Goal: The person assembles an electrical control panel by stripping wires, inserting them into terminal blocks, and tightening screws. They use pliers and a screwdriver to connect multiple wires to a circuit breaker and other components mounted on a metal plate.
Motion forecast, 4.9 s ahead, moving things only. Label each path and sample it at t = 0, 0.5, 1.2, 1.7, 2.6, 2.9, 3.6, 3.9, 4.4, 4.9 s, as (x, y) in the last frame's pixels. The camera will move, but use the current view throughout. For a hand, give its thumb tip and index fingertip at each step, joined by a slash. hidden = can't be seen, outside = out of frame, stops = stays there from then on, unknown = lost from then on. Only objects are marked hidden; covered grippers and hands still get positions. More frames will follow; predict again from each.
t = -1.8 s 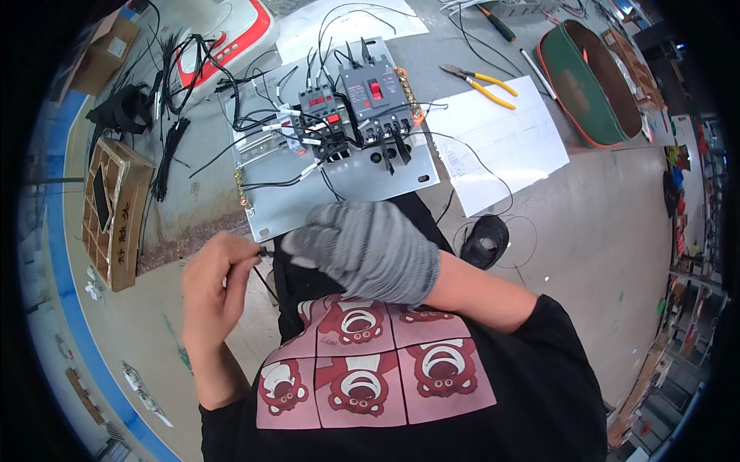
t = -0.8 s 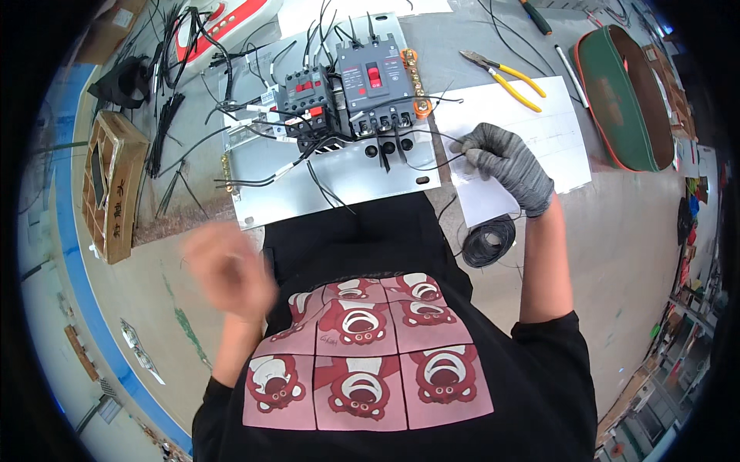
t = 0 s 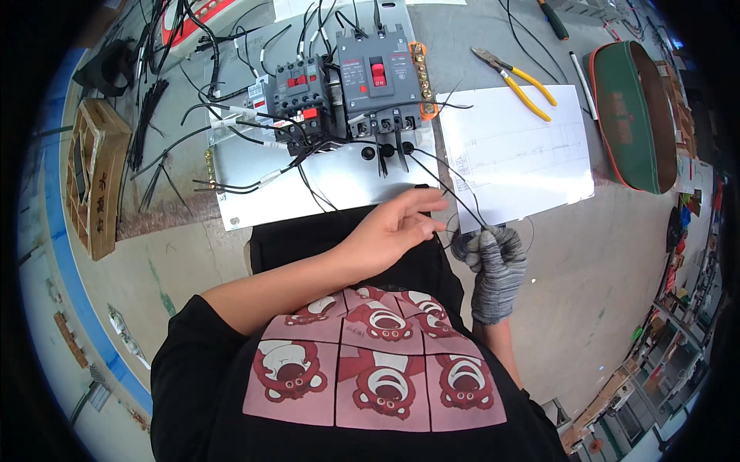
long black wire: (465, 185) (454, 192) (448, 182) (447, 186) (429, 176) (428, 176) (437, 175) (439, 182) (433, 183) (428, 190)
left hand: (429, 225)/(443, 195) (436, 237)/(451, 200) (431, 234)/(450, 197) (417, 217)/(435, 198) (418, 200)/(428, 188) (416, 199)/(429, 188) (411, 192)/(429, 176) (409, 203)/(427, 190) (411, 219)/(431, 207) (415, 215)/(428, 206)
right hand: (486, 233)/(485, 232) (469, 232)/(466, 231) (453, 237)/(447, 230) (434, 210)/(430, 211) (426, 140)/(438, 125) (427, 134)/(437, 122) (437, 66)/(435, 57) (455, 135)/(457, 127) (426, 137)/(439, 121) (425, 128)/(437, 129)

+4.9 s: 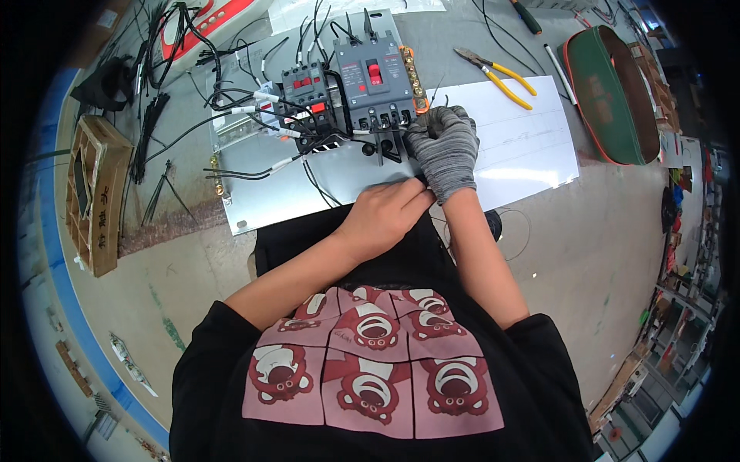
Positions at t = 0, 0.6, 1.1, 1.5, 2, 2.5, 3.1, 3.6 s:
left hand: (415, 206)/(427, 197) (414, 204)/(430, 191) (415, 207)/(425, 194) (415, 200)/(428, 189) (426, 195)/(433, 180) (414, 194)/(420, 186) (410, 198)/(415, 193) (409, 189)/(417, 183)
right hand: (417, 127)/(428, 127) (441, 129)/(460, 117) (417, 125)/(427, 123) (417, 125)/(425, 121) (424, 127)/(429, 120) (405, 128)/(418, 123) (407, 129)/(419, 121) (416, 125)/(424, 123)

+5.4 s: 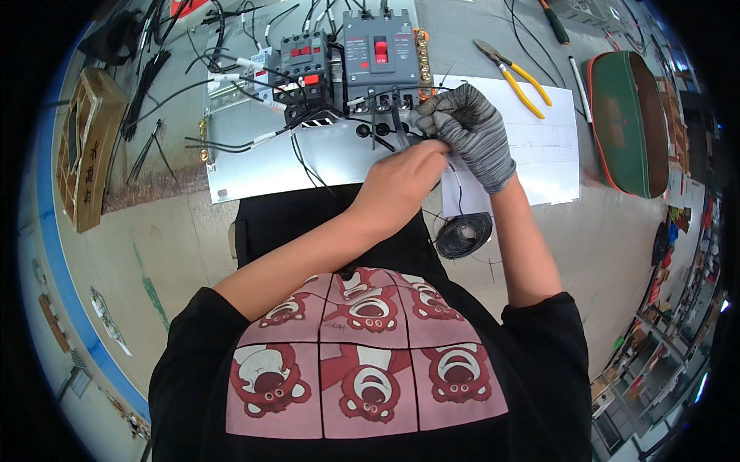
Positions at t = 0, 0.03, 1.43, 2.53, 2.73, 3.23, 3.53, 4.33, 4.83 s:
long black wire: (444, 154) (446, 156) (435, 154) (440, 146) (446, 143) (448, 133) (438, 132) (432, 117) (426, 115)
left hand: (433, 172)/(439, 162) (436, 172)/(442, 162) (415, 156)/(411, 148) (416, 158)/(422, 150) (416, 154)/(420, 149) (426, 148)/(424, 146) (422, 166)/(424, 160) (408, 118)/(425, 106) (427, 63)/(431, 61)
right hand: (431, 117)/(432, 110) (432, 117)/(431, 110) (430, 136)/(420, 125) (437, 150)/(432, 129) (436, 144)/(433, 127) (436, 137)/(433, 117) (425, 142)/(426, 124) (429, 117)/(430, 106) (424, 116)/(427, 104)

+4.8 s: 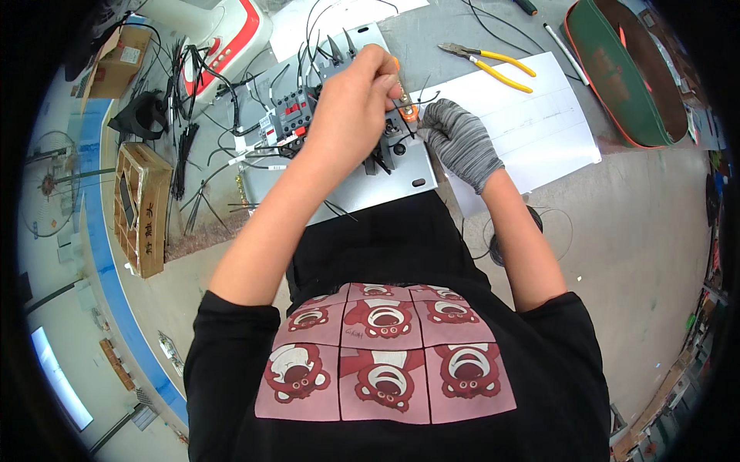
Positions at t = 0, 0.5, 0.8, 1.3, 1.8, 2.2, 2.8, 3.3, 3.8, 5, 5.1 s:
bunch of black wires with white sleeves: (280, 186) (280, 186) (280, 186) (308, 189) (291, 143) (286, 79) (292, 181) (282, 136) hidden (284, 192) (284, 192)
left hand: (391, 87)/(393, 84) (408, 209)/(418, 192) (372, 203)/(368, 169) (379, 206)/(367, 164) (346, 155)/(357, 137) (346, 108)/(347, 103) (357, 195)/(369, 173) (322, 164)/(330, 142) (326, 116)/(332, 107) (402, 242)/(417, 225) (416, 239)/(427, 225)

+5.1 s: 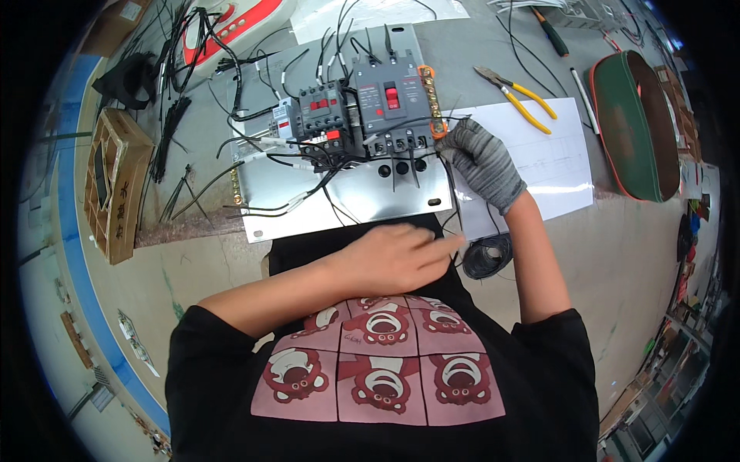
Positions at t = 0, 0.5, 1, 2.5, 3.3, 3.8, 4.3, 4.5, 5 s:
long black wire: (442, 155) (438, 151) (441, 152) (457, 164) (457, 164) (462, 165) (476, 172) (495, 175) (491, 115)
bunch of black wires with white sleeves: (297, 200) (297, 200) (297, 200) (297, 200) (297, 200) (297, 200) (297, 200) (297, 200) (301, 157)
left hand: (423, 262)/(437, 250) (412, 213)/(415, 182) (414, 194)/(414, 174) (431, 124)/(430, 115) (353, 4)/(339, 9) (304, 10)/(314, 25) (192, 156)/(194, 150) (262, 193)/(258, 181) (308, 159)/(308, 148)
right hand: (443, 152)/(441, 138) (442, 149)/(439, 138) (443, 151)/(439, 139) (467, 150)/(461, 137) (470, 175)/(471, 155) (463, 171)/(464, 166) (481, 179)/(480, 181) (503, 183)/(505, 186) (505, 113)/(500, 104)

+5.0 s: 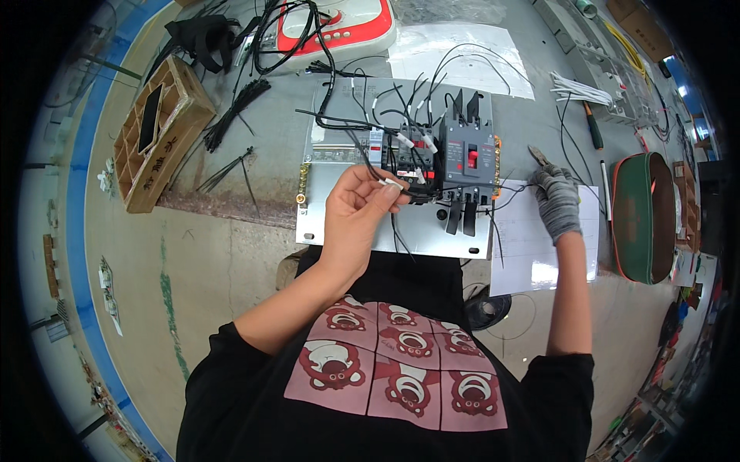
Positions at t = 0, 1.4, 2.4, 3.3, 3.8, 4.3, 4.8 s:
long black wire: (526, 186) (530, 205) stops
bunch of black wires with white sleeves: (393, 185) (404, 186) (397, 188) (402, 172) (396, 184) (378, 203) (378, 203)
left hand: (392, 187)/(393, 178) (392, 170)/(393, 186) (380, 166)/(386, 172) (410, 171)/(411, 168) (389, 181)/(389, 172) (393, 249)/(393, 238) (452, 249)/(473, 241)
right hand: (537, 187)/(536, 178) (420, 192)/(423, 182) (430, 184)/(431, 178) (421, 191)/(421, 184) (422, 195)/(424, 184) (500, 244)/(490, 242) (489, 200)/(484, 203)

